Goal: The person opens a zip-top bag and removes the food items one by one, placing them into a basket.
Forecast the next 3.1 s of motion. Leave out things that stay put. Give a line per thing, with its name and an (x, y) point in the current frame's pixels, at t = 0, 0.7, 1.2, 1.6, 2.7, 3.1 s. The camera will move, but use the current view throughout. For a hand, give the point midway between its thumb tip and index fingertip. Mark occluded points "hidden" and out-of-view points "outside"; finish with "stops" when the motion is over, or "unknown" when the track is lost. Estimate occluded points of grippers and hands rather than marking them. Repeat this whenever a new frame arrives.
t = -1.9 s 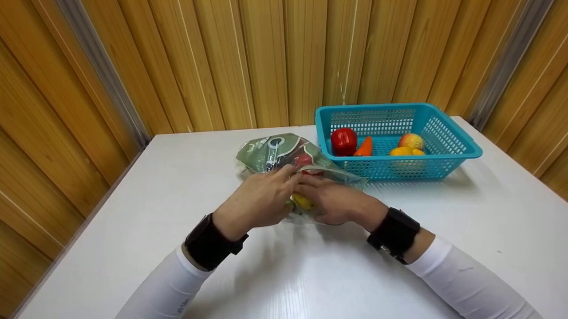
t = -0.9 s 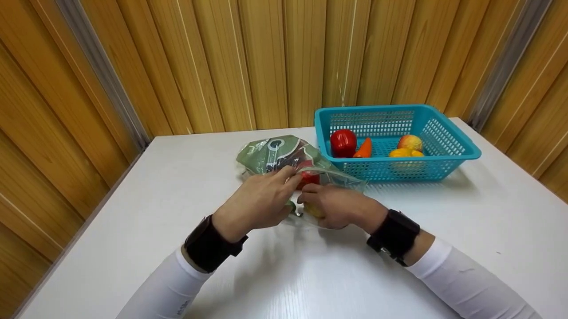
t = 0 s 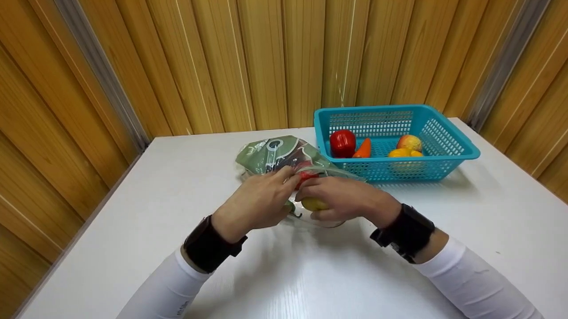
yellow-green pear: (315, 204) (318, 207) (320, 210) (319, 198) (327, 165) (347, 148)
right hand: (309, 214) (315, 216) (319, 221) (317, 206) (328, 176) (346, 151)

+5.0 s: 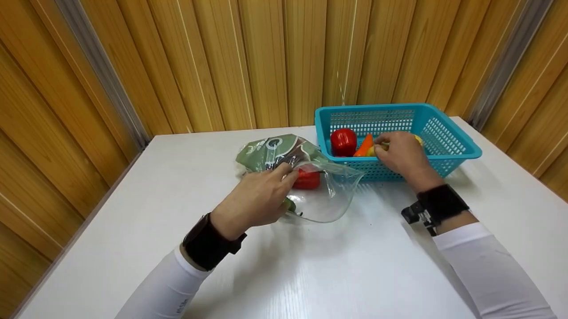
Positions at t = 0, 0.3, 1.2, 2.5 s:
right hand: (380, 148) (382, 149) (384, 149) (363, 148)

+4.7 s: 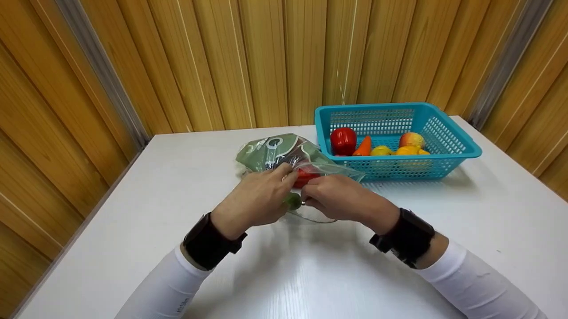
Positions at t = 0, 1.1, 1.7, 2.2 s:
green chili pepper: (293, 201) (308, 192) (328, 190) (339, 178)
right hand: (309, 210) (327, 186) (333, 177) (350, 150)

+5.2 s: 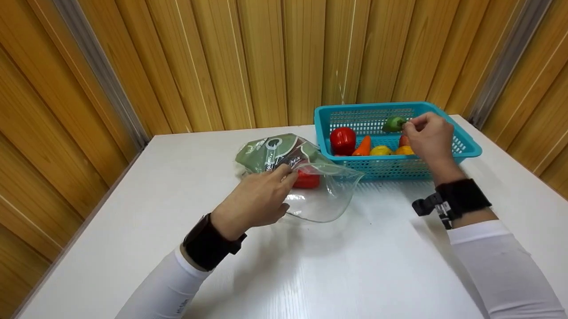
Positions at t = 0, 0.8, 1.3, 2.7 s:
green chili pepper: (394, 125) (391, 142) (388, 141) hidden
right hand: (414, 126) (409, 147) (402, 145) (355, 148)

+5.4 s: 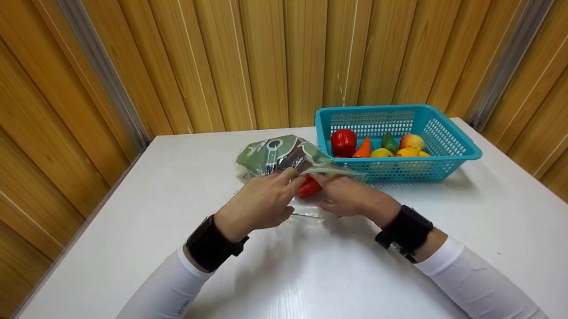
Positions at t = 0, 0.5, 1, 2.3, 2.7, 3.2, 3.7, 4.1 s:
red bell pepper: (309, 186) (308, 183) (310, 188) (313, 202) (313, 201) (320, 198) (333, 168) (352, 135)
right hand: (317, 193) (321, 204) (317, 193) (320, 207) (318, 207) (320, 201) (333, 165) (357, 131)

